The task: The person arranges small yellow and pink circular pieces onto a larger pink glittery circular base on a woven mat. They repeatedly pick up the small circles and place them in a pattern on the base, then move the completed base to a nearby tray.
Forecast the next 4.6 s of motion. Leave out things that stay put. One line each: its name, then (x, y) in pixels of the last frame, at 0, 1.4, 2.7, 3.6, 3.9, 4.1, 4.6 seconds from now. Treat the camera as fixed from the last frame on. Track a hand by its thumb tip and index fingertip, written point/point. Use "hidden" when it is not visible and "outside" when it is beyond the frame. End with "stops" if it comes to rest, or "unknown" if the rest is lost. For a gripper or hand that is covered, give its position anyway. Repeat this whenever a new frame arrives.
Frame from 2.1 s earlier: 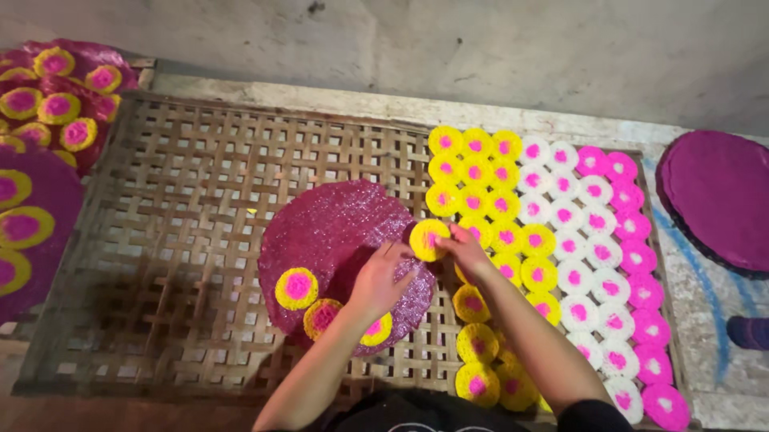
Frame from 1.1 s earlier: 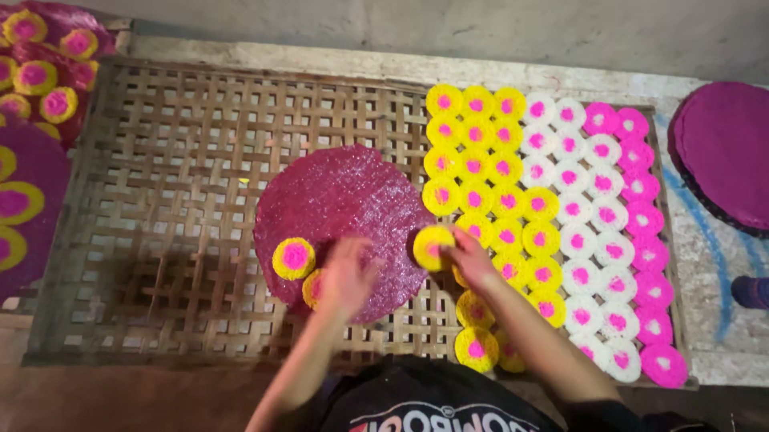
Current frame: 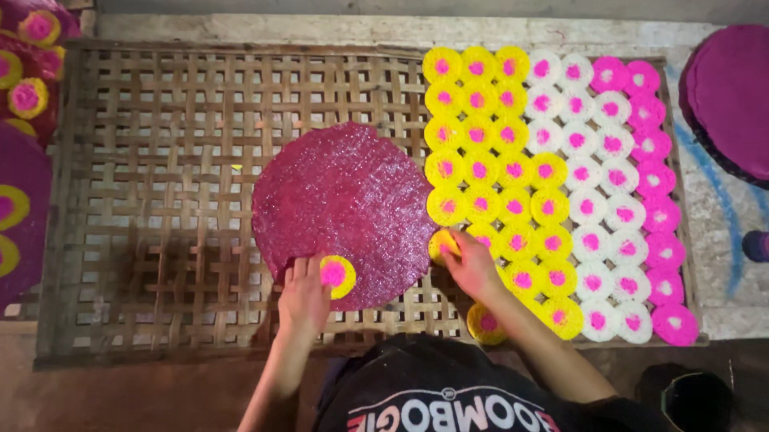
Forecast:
dark pink glittery round sheet: (344, 216) (344, 216) outside hidden hidden hidden hidden
pink glittery round sheet: (22, 214) (22, 214) (22, 214) (22, 214) (22, 214) (8, 236) outside
yellow disc with pink center: (445, 246) (461, 235) (484, 218) stops
yellow disc with pink center: (335, 276) (483, 257) stops
yellow disc with pink center: (7, 206) (7, 206) (7, 206) (7, 206) (7, 206) (7, 206) outside
yellow disc with pink center: (5, 256) (5, 256) (5, 256) (5, 256) (5, 256) (5, 256) outside
yellow disc with pink center: hidden hidden hidden (70, 257) (70, 257) (70, 257) (53, 252)
left hand: (330, 285)/(320, 254) (435, 264)/(427, 240) (450, 294)/(439, 271) (185, 307)/(154, 297) (41, 298)/outside outside outside
right hand: (443, 249)/(446, 229) (468, 237)/(473, 216) outside (483, 204)/(484, 182) (301, 253)/(292, 241) (184, 243)/(176, 236) (85, 178)/(75, 162)

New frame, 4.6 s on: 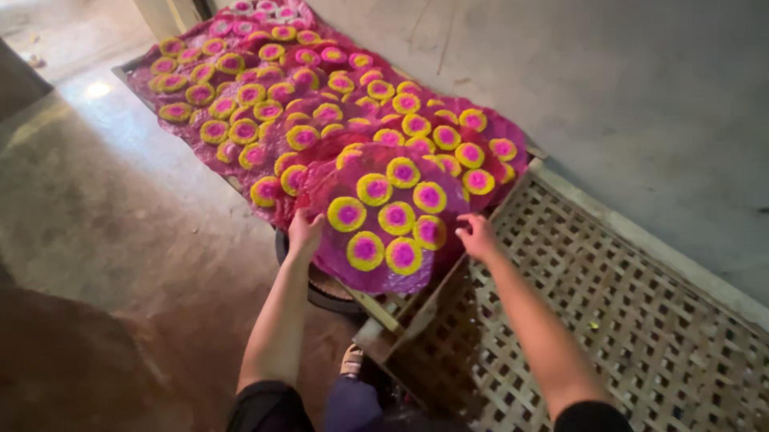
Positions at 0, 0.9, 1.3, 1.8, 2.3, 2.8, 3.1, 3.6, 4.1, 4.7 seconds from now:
pink glittery round sheet: (384, 218) (400, 222) (533, 341) (628, 402) stops
purple-pink glittery round sheet: hidden hidden (501, 234) (642, 334) stops
yellow disc with pink center: (429, 197) (446, 204) (598, 350) outside outside outside outside outside stops
yellow disc with pink center: (402, 173) (427, 177) (578, 300) (675, 398) (675, 398) (689, 393) (660, 390) outside outside outside
yellow disc with pink center: (374, 188) (392, 186) (543, 297) (659, 371) (659, 371) (659, 371) (659, 371) (659, 371) (634, 377) (747, 386)
yellow disc with pink center: (346, 215) (362, 204) (504, 298) (625, 350) stops
yellow disc with pink center: (396, 217) (400, 219) (547, 345) (613, 386) (683, 428) stops
yellow disc with pink center: (365, 251) (360, 249) (487, 349) (600, 386) stops
yellow disc with pink center: (429, 232) (431, 240) (571, 389) outside stops
yellow disc with pink center: (404, 256) (395, 265) (518, 389) outside stops
yellow disc with pink center: hidden hidden (532, 238) (667, 331) stops
left hand: (322, 216)/(313, 212) (345, 167)/(344, 167) (507, 253)/(506, 251) (653, 422)/(656, 404) outside outside (685, 401)/(688, 380) outside/(734, 410) (640, 374)/(638, 358) outside
right hand: (458, 231)/(461, 218) (478, 215)/(485, 212) (626, 377)/(637, 382) outside outside outside outside outside outside outside/(762, 388)

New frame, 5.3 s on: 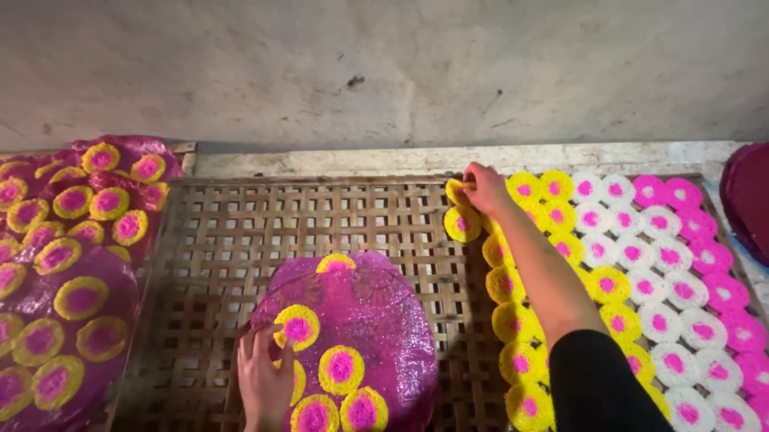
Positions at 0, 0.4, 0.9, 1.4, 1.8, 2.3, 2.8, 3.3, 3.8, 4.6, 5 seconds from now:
yellow disc with pink center: (296, 328) (301, 327) (295, 329) (304, 333) (433, 265) (468, 255) stops
yellow disc with pink center: (341, 368) (341, 368) (341, 368) (341, 368) (341, 368) (346, 384) (431, 339) (457, 297) (470, 291) stops
yellow disc with pink center: (294, 382) (294, 382) (294, 382) (294, 382) (294, 382) (294, 382) (294, 382) (259, 417) (267, 413) (466, 339) (474, 352)
yellow disc with pink center: (363, 412) (363, 412) (363, 412) (363, 412) (363, 412) (363, 412) (363, 412) (363, 412) (363, 412) (361, 431) (367, 430)
left hand: (288, 344)/(277, 328) (309, 328)/(299, 309) (293, 343)/(276, 318) (303, 338)/(293, 332) (398, 347)/(386, 323) (343, 375)/(331, 365) (438, 403)/(421, 381) (312, 424)/(299, 405) (260, 420)/(245, 409) outside/(350, 407) outside/(353, 427)
right hand: (468, 187)/(470, 176) (466, 185)/(468, 173) (473, 218)/(478, 210) (458, 233)/(462, 220) (447, 268)/(441, 262) (477, 258)/(487, 238) (452, 320)/(437, 317) (461, 299)/(470, 273) (407, 418)/(424, 387) (468, 337)/(472, 316) (486, 348)/(493, 321)

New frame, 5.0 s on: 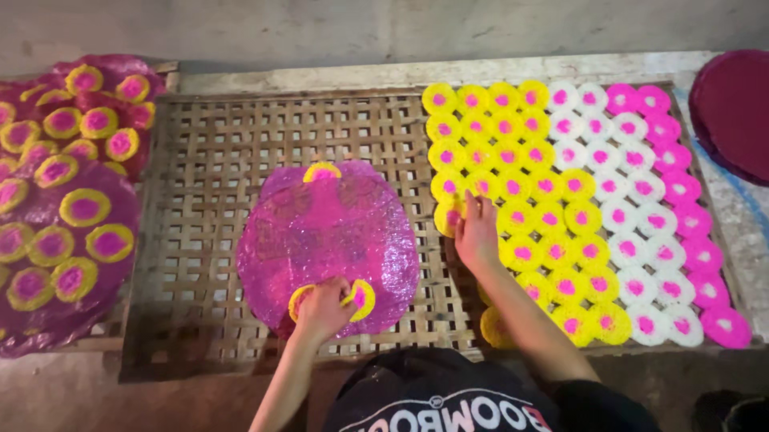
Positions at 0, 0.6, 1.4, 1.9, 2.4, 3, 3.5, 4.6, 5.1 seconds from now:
pink glittery round sheet: (327, 252) (327, 252) (327, 252) (328, 250) (553, 200) (620, 229) stops
yellow disc with pink center: (358, 299) (447, 253) (460, 246) (460, 246) (460, 246) (460, 246) (460, 246) (460, 246) hidden
yellow disc with pink center: (302, 304) (313, 303) (442, 292) (461, 282) (468, 289) (468, 289) hidden hidden hidden
yellow disc with pink center: hidden hidden hidden hidden (377, 234) (381, 235) (467, 286) hidden hidden
left hand: (354, 304)/(346, 293) (319, 301)/(305, 275) (416, 297)/(408, 272) (399, 285)/(392, 272) (367, 276)/(364, 259) (373, 236)/(364, 227) (422, 286)/(419, 263) (321, 254)/(314, 238) (307, 199)/(299, 187)
right hand: (461, 223)/(467, 197) (454, 261)/(454, 240) (451, 291)/(446, 274) (459, 294)/(468, 261) (627, 229)/(639, 219) (570, 280)/(584, 266) (481, 283)/(473, 267) (420, 302)/(418, 286) (358, 219)/(351, 206)

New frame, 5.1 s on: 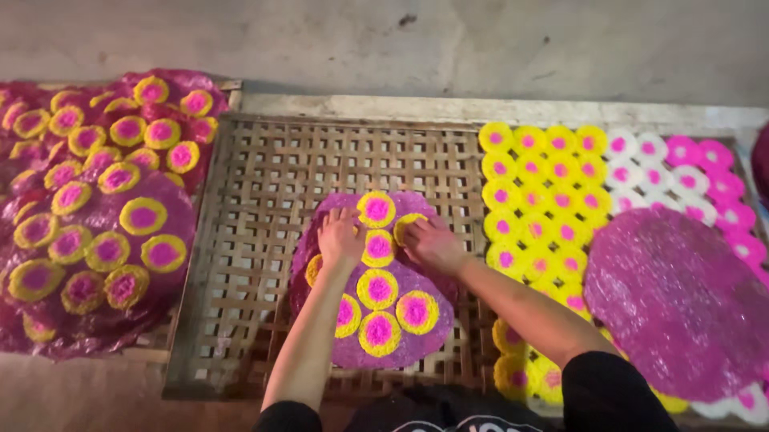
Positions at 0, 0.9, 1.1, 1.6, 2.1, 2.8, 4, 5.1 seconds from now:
yellow disc with pink center: (410, 228) (456, 143) (460, 146) (469, 142) stops
yellow disc with pink center: (375, 209) (383, 207) (386, 208) (454, 182) (469, 168) stops
yellow disc with pink center: (343, 234) (343, 234) (343, 234) (343, 234) (346, 237) (458, 207) (473, 198) (473, 198)
yellow disc with pink center: (377, 247) (377, 247) (377, 247) (377, 247) (377, 247) (377, 247) (473, 226) (475, 228)
yellow disc with pink center: (380, 332) (380, 332) (380, 332) (380, 332) (380, 332) (380, 332) (380, 332) (381, 353)
left hand: (362, 227)/(355, 214) (378, 202)/(370, 189) (385, 201)/(379, 188) (451, 183)/(441, 164) (346, 237)/(326, 226) (404, 233)/(389, 213) (438, 253)/(437, 235) (304, 290)/(298, 285)
right hand: (410, 252)/(405, 239) (462, 139)/(469, 124) (468, 139)/(472, 116) (464, 171)/(458, 164) (478, 162)/(479, 134) (465, 205)/(465, 191) (478, 228)/(478, 204) (441, 326)/(445, 309)

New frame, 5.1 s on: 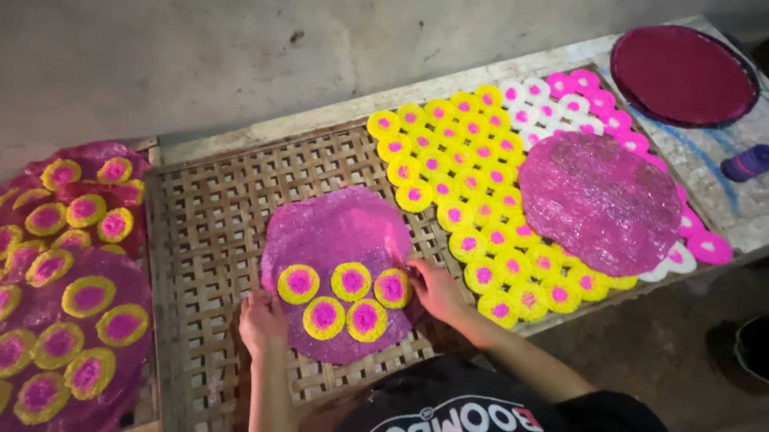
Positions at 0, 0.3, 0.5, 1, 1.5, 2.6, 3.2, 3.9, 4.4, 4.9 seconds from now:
purple-pink glittery round sheet: (340, 274) (335, 286) (304, 301) (286, 285) stops
yellow disc with pink center: (392, 288) (387, 297) (350, 321) (349, 308) (389, 310) (412, 221) stops
yellow disc with pink center: (351, 281) (346, 293) (306, 310) (292, 297) (292, 297) (292, 297) (360, 283) (421, 249) stops
yellow disc with pink center: (367, 320) (361, 336) (314, 358) (294, 338) (294, 338) (294, 338) (294, 338) (294, 338) (290, 339) (405, 292)
left hand: (277, 299)/(269, 296) (265, 309)/(255, 306) (225, 314)/(212, 305) (340, 312)/(328, 290) (391, 298)/(379, 276) (346, 253)/(342, 239) (359, 289)/(350, 274) (398, 255)/(394, 244) (301, 344)/(286, 332) (404, 296)/(403, 281)
right hand: (411, 279)/(408, 263) (404, 293)/(396, 268) (382, 313)/(377, 288) (374, 316)/(368, 305) (399, 290)/(386, 290) (423, 221)/(423, 201) (375, 276)/(359, 277) (431, 248)/(434, 225) (364, 322)/(358, 309) (425, 297)/(416, 281)

